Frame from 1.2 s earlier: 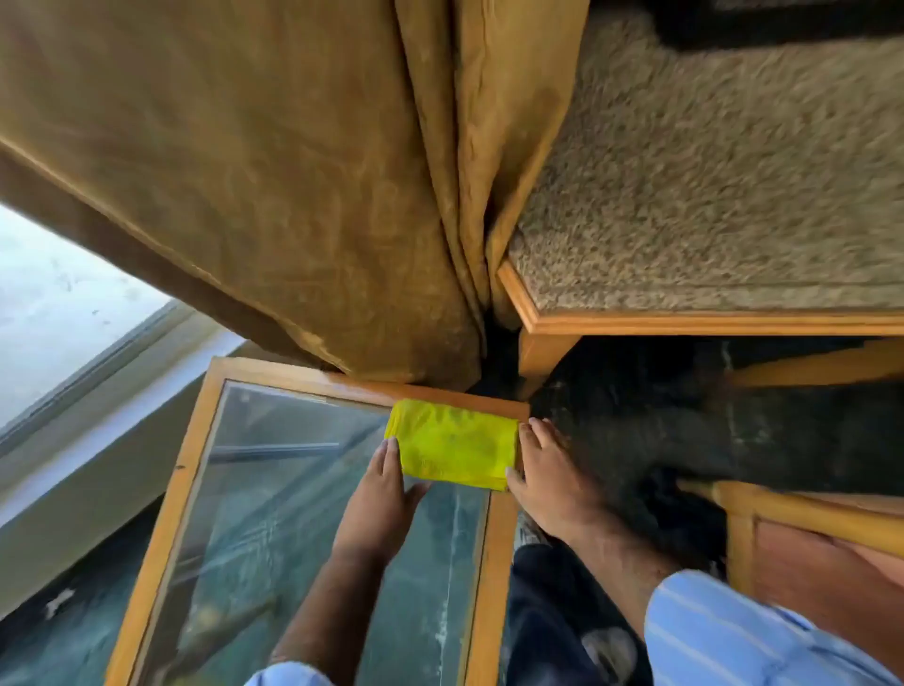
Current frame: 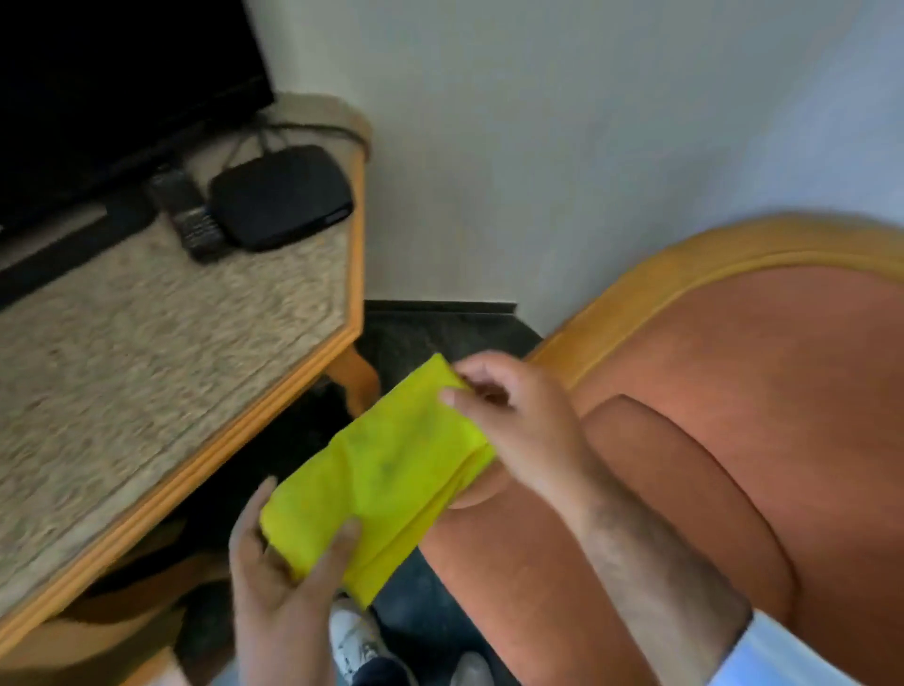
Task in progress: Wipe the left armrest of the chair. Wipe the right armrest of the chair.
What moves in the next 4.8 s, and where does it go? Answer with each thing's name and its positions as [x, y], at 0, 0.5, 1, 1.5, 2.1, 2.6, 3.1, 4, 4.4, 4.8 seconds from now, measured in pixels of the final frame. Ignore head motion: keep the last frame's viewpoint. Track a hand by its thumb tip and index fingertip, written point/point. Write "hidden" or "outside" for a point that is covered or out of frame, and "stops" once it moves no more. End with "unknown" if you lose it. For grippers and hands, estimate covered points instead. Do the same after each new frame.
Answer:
folded yellow cloth: [381, 478] [521, 396] [523, 395] [429, 484] [510, 406] [471, 444] [611, 444] outside outside outside
left hand: [362, 516]/[290, 473] [488, 426]/[477, 407] [573, 402]/[561, 341] [480, 488]/[475, 425] [546, 419]/[539, 359] [506, 364]/[485, 359] [662, 389]/[655, 382] outside outside outside
right hand: [443, 399]/[441, 384] [563, 338]/[561, 338] [595, 301]/[602, 266] [593, 294]/[599, 257] [598, 290]/[599, 261] [566, 384]/[612, 380] [586, 491]/[600, 488] outside outside outside

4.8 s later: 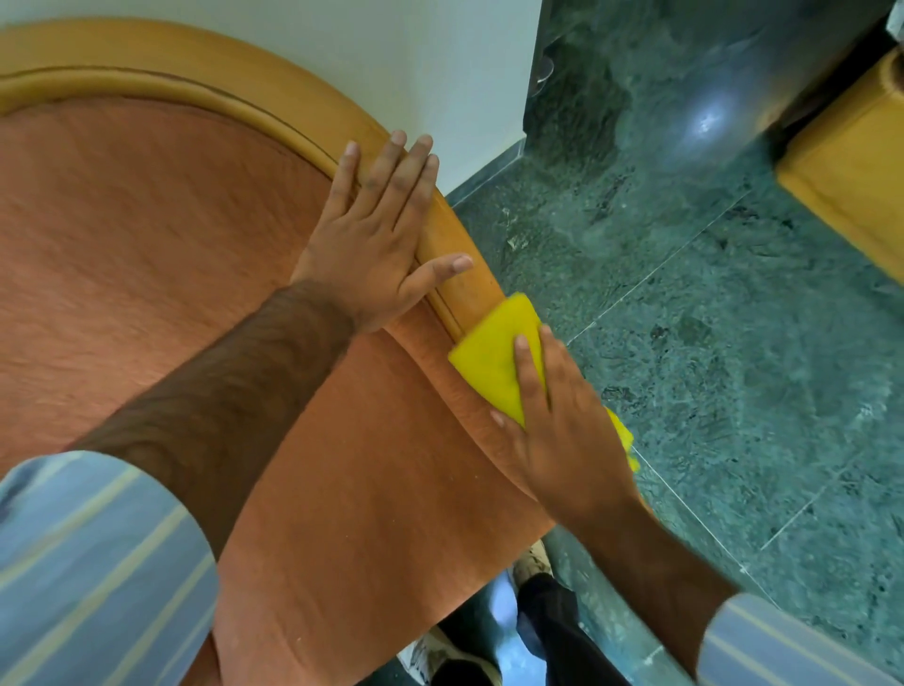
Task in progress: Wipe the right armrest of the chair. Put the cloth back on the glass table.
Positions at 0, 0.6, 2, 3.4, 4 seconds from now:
folded yellow cloth: [540, 388] [543, 393] [518, 455] outside outside
left hand: [466, 253]/[428, 152] [469, 254]/[426, 154] [526, 519]/[523, 536] outside outside
right hand: [500, 409]/[530, 342] [488, 393]/[515, 334] [475, 383]/[472, 372] outside outside

